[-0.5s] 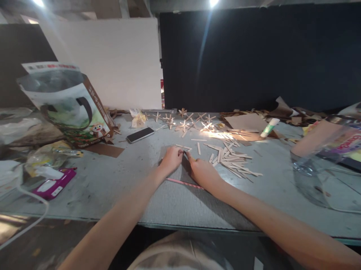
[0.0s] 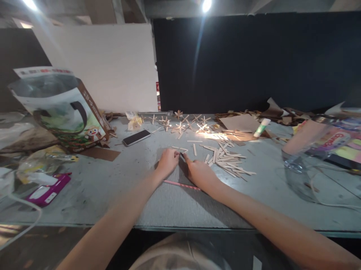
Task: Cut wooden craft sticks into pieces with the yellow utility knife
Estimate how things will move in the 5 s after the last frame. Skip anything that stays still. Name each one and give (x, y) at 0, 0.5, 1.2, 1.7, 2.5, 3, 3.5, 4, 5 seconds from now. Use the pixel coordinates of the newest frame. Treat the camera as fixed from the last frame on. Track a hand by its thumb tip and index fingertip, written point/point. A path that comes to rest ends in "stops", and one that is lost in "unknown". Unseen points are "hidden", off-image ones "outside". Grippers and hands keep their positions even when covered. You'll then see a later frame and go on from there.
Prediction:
yellow utility knife: (183, 158) (183, 157) (184, 159) (183, 159) (194, 150) (203, 143) (197, 151) (196, 152) (197, 146)
wooden craft stick: (179, 153) (179, 152) (180, 154) (180, 153) (181, 148) (182, 149) (178, 145) (177, 145) (181, 148)
left hand: (177, 156)/(181, 158) (177, 156)/(181, 158) (178, 156)/(181, 157) (178, 156)/(181, 156) (181, 148)/(182, 148) (187, 150)/(186, 150) (182, 144)/(183, 146) stops
right hand: (190, 168)/(184, 153) (190, 169)/(184, 153) (192, 171)/(185, 154) (191, 169)/(185, 154) (195, 156)/(193, 142) (200, 147)/(199, 145) (194, 154)/(192, 149) (193, 155)/(189, 151) (193, 150)/(194, 154)

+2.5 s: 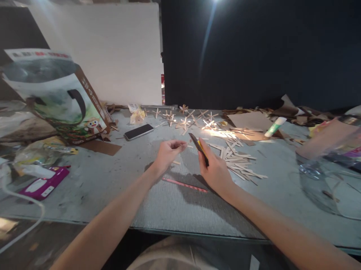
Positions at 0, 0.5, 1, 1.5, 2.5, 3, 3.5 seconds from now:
yellow utility knife: (200, 149) (211, 141) (203, 150) (202, 151) (204, 144) (211, 141) (206, 145)
left hand: (186, 145)/(186, 145) (193, 148)/(191, 148) (187, 141)/(188, 143) (187, 140)/(186, 141) (187, 142)/(185, 143) (193, 149)/(191, 150) (198, 151)/(197, 154)
right hand: (201, 155)/(199, 139) (208, 146)/(206, 143) (201, 153)/(198, 148) (200, 154)/(195, 149) (200, 148)/(200, 153) (202, 145)/(203, 150) (197, 148)/(199, 156)

